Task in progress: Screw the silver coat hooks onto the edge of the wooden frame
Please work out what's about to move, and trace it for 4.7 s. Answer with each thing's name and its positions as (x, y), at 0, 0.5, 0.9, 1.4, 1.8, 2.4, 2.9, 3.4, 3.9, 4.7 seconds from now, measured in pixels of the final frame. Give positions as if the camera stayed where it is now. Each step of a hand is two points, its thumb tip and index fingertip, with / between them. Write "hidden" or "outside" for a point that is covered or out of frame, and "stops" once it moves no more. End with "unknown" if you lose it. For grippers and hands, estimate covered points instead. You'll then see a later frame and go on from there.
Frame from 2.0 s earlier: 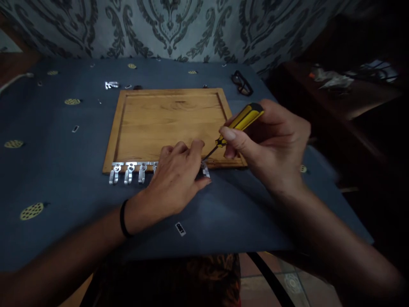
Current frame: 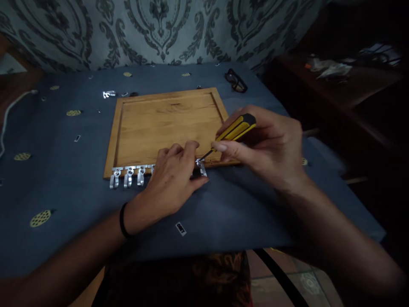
yellow and black screwdriver: (230, 135) (286, 108) (249, 123) (239, 126) (234, 130) (235, 129) (237, 126) (226, 131) (253, 118) (231, 130)
right hand: (207, 149)/(220, 141) (265, 101)/(263, 116) (228, 120)/(234, 129) (221, 123)/(225, 132) (212, 138)/(221, 131) (212, 136)/(228, 135) (214, 131)/(225, 133) (208, 146)/(213, 131) (229, 122)/(241, 129) (205, 142)/(222, 138)

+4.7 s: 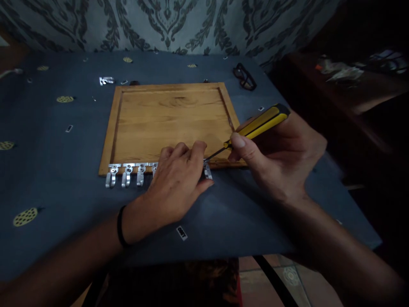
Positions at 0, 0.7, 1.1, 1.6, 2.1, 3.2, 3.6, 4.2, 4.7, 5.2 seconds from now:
yellow and black screwdriver: (251, 130) (300, 117) (256, 126) (247, 131) (301, 118) (252, 132) (248, 135) (251, 139) (259, 131) (249, 136)
right hand: (218, 142)/(237, 139) (266, 123)/(277, 118) (232, 133)/(246, 131) (224, 141)/(230, 128) (273, 121)/(260, 123) (218, 145)/(232, 140) (216, 152)/(227, 140) (219, 149)/(223, 148) (239, 132)/(231, 134) (226, 141)/(224, 140)

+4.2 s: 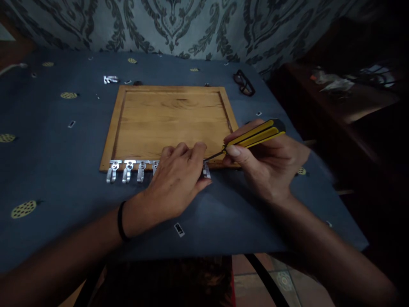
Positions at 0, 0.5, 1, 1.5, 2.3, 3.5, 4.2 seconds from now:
yellow and black screwdriver: (249, 140) (257, 132) (247, 136) (248, 138) (250, 130) (245, 136) (257, 129)
right hand: (219, 148)/(223, 147) (238, 132)/(231, 134) (225, 141)/(224, 139) (225, 140)/(226, 144) (230, 133)/(231, 143) (213, 144)/(226, 150) (237, 131)/(237, 141)

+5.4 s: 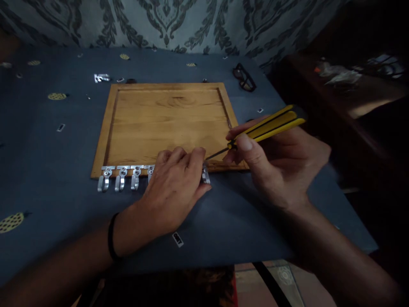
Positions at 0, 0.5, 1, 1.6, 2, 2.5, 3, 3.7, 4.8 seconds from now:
yellow and black screwdriver: (258, 133) (262, 131) (253, 138) (256, 131) (263, 129) (255, 135) (256, 133) (260, 131) (250, 142)
right hand: (233, 137)/(230, 134) (237, 134)/(231, 136) (226, 145)/(224, 144) (229, 137)/(232, 139) (235, 134)/(235, 139) (230, 140)/(228, 142) (234, 141)/(226, 138) (230, 138)/(233, 135) (226, 157)/(219, 143)

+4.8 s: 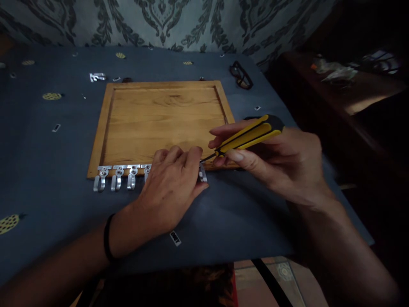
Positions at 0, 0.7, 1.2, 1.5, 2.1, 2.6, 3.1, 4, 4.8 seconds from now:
yellow and black screwdriver: (243, 139) (243, 133) (245, 132) (249, 135) (248, 141) (250, 142) (294, 133) (253, 141) hidden
right hand: (220, 154)/(213, 141) (214, 150)/(217, 145) (226, 125)/(226, 116) (264, 68)/(233, 130) unknown

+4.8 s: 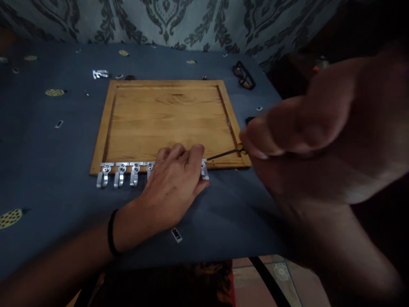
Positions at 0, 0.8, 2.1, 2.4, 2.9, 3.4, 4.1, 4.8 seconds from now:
yellow and black screwdriver: hidden (276, 134) (320, 124) (279, 131) (266, 134) (273, 138) (268, 148) (275, 147)
left hand: (201, 177)/(203, 158) (202, 177)/(203, 160) (201, 178)/(203, 160) (201, 178)/(202, 162) (202, 179)/(201, 162) (95, 134)/(95, 120) (87, 88)/(80, 77) (91, 94)/(84, 87)

